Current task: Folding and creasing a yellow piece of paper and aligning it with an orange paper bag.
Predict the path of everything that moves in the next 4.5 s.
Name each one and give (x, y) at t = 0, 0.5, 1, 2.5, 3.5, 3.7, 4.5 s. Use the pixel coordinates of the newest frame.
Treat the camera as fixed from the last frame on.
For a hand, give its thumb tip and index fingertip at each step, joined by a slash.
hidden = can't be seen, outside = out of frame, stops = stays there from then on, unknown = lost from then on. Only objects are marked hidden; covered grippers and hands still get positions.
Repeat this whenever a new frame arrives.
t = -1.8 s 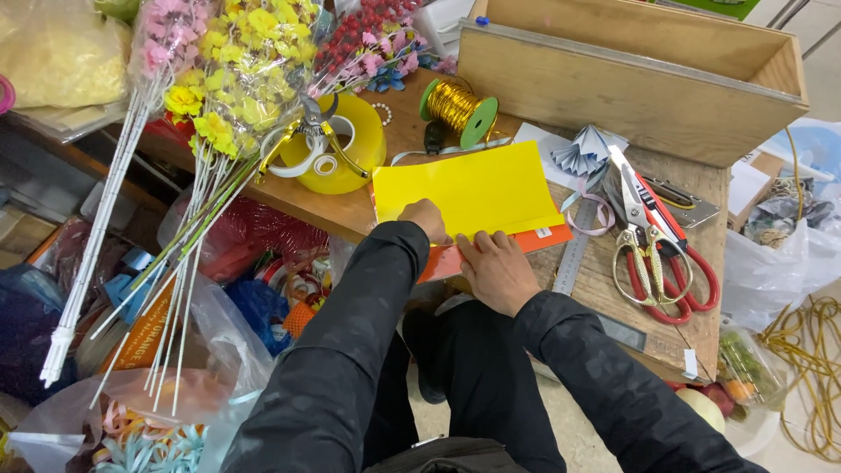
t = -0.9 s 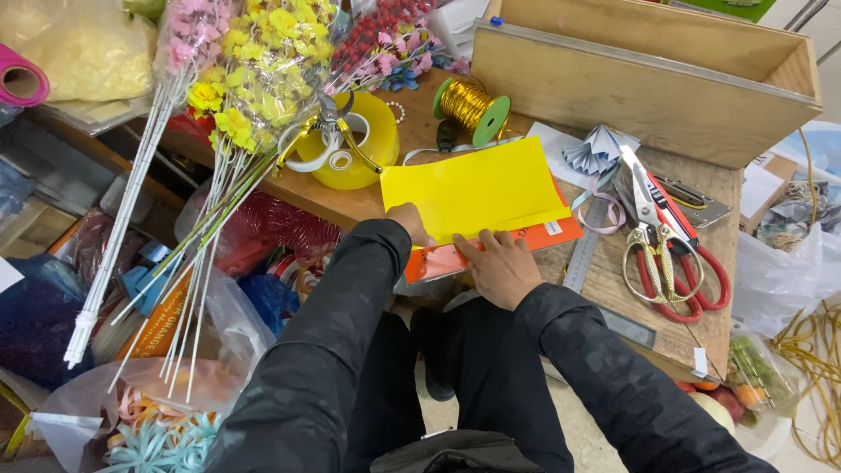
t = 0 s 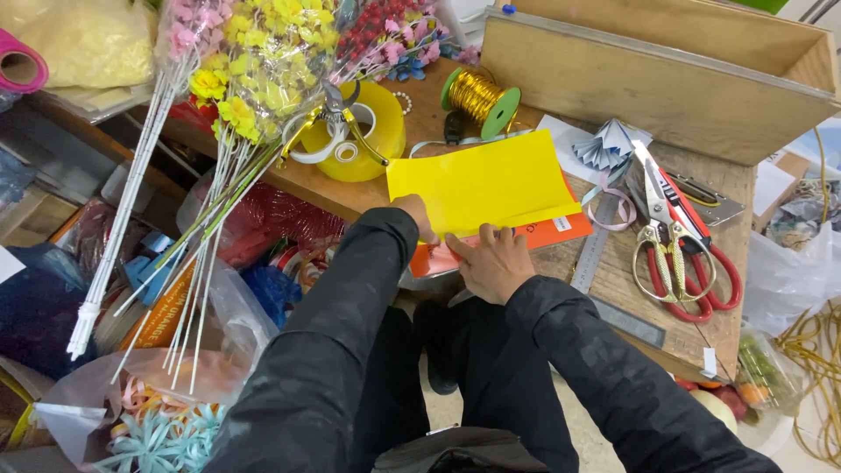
left hand: (437, 241)/(416, 225) (436, 223)/(407, 214) (431, 230)/(403, 213) (413, 228)/(398, 224) stops
right hand: (464, 262)/(450, 233) (461, 247)/(451, 223) (461, 249)/(453, 224) (470, 235)/(468, 215) (560, 215)/(559, 197) (567, 212)/(568, 196) (428, 239)/(437, 214)

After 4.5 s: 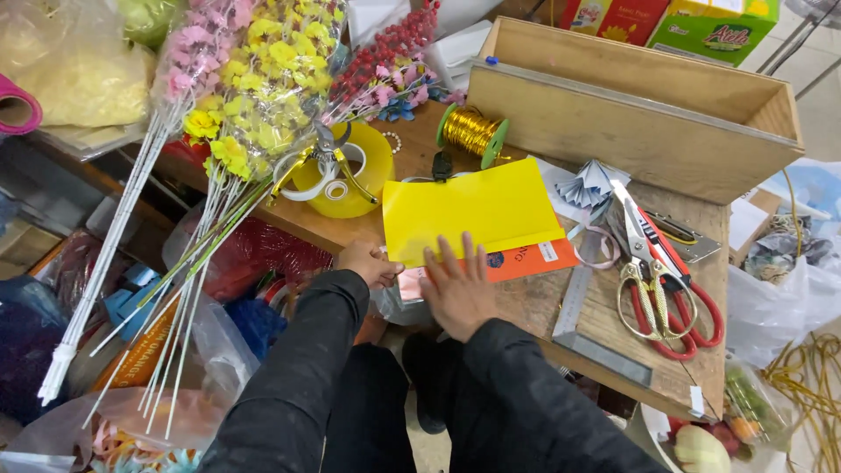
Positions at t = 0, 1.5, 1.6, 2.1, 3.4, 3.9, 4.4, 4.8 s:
yellow paper sheet with white back: (470, 212) (483, 211) (481, 215) (477, 213) (475, 249) (508, 276) (499, 183) (485, 227)
left hand: (403, 268)/(386, 267) (468, 279)/(463, 244) (469, 279)/(462, 244) (438, 275)/(421, 243) (450, 314)/(445, 288) (482, 216)/(497, 155) (470, 241)/(479, 227) (469, 258)/(469, 260)
right hand: (420, 281)/(428, 255) (461, 266)/(468, 240) (472, 265)/(479, 239) (551, 260)/(567, 236) (489, 266)/(494, 270) (530, 248)/(524, 242) (523, 240)/(508, 229) (501, 257)/(504, 256)

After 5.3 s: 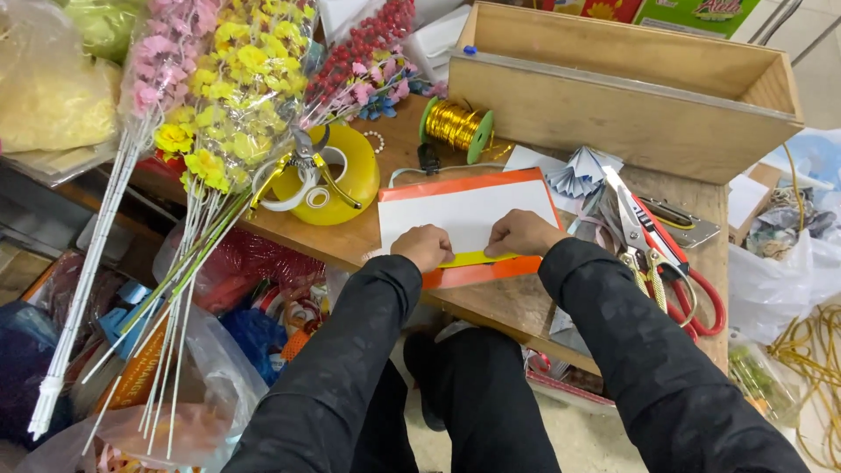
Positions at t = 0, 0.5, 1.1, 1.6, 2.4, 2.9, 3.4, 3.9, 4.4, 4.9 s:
left hand: (452, 253)/(451, 252) (473, 251)/(476, 251) (471, 249)/(474, 252) (474, 249)/(479, 254) (474, 253)/(475, 257) (469, 251)/(472, 258) (475, 253)/(470, 254) (479, 255)/(473, 259) (474, 254)/(469, 257) (482, 252)/(469, 252)
right hand: (485, 249)/(491, 249) (502, 255)/(509, 257) (498, 253)/(510, 254) (501, 253)/(511, 255) (504, 255)/(516, 252) (509, 257)/(533, 254) (523, 255)/(542, 252) (532, 254)/(552, 249) (542, 251)/(565, 248) (558, 248)/(542, 230)

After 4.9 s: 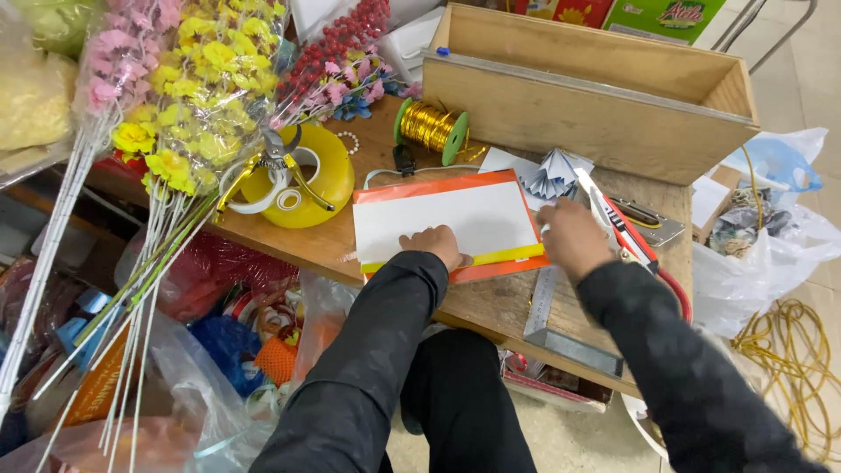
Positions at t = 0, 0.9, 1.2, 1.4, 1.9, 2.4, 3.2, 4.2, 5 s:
left hand: (463, 251)/(450, 252) (420, 266)/(417, 258) (433, 268)/(432, 259) (423, 269)/(422, 260) (383, 265)/(376, 260) (386, 273)/(365, 265) (375, 268)/(370, 268) (440, 263)/(381, 217) (371, 272)/(300, 259)
right hand: (537, 247)/(522, 229) (464, 287)/(468, 255) (457, 291)/(453, 261) stops

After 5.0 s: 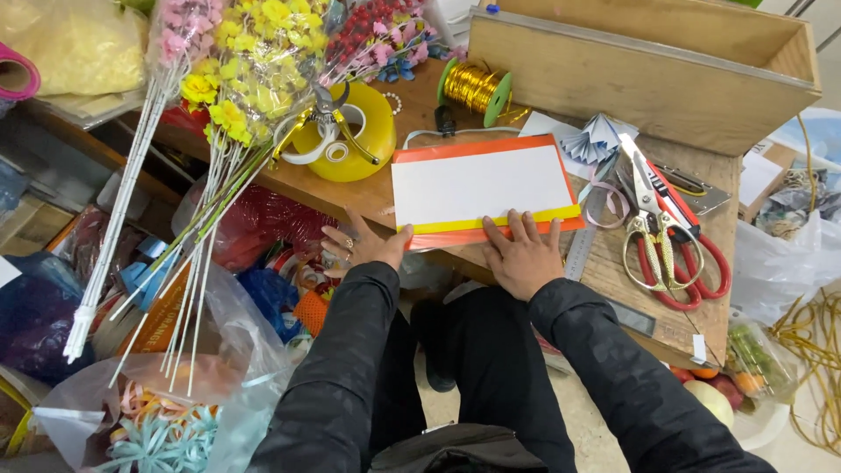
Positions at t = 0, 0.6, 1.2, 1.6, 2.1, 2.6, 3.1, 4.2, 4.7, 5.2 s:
yellow paper sheet with white back: (482, 189) (487, 174) (474, 171) (472, 170) (471, 172) (469, 191) (438, 188) (474, 194) (477, 173) (475, 178)
left hand: (406, 224)/(341, 209) (456, 220)/(450, 188) (456, 222)/(451, 197) (450, 221)/(444, 197) (414, 223)/(403, 197) (421, 239)/(412, 242) (422, 245)/(417, 234) (466, 212)/(465, 215) (477, 201)/(480, 203) (487, 198)/(489, 200)
right hand: (484, 247)/(485, 220) (471, 231)/(479, 206) (521, 225)/(520, 203) (552, 224)/(553, 204) (555, 224)/(561, 203) (472, 238)/(482, 248) (445, 217)/(457, 219) (510, 215)/(510, 215) (503, 198)/(504, 202) (503, 197)/(513, 207)

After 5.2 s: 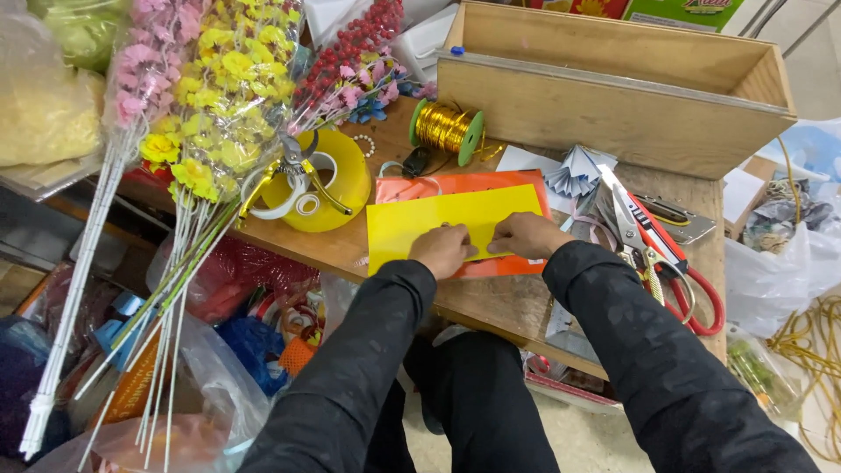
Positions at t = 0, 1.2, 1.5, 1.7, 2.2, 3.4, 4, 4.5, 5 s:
left hand: (468, 248)/(471, 248) (465, 240)/(454, 249) (429, 241)/(412, 254) (404, 243)/(386, 255) (494, 244)/(471, 246) (496, 231)/(473, 246) (506, 234)/(477, 246) (505, 237)/(479, 244) (494, 233)/(482, 237)
right hand: (486, 244)/(497, 253) (473, 248)/(483, 244) (499, 242)/(512, 244) (508, 244)/(527, 243) (511, 239)/(532, 244) (520, 230)/(529, 232) stops

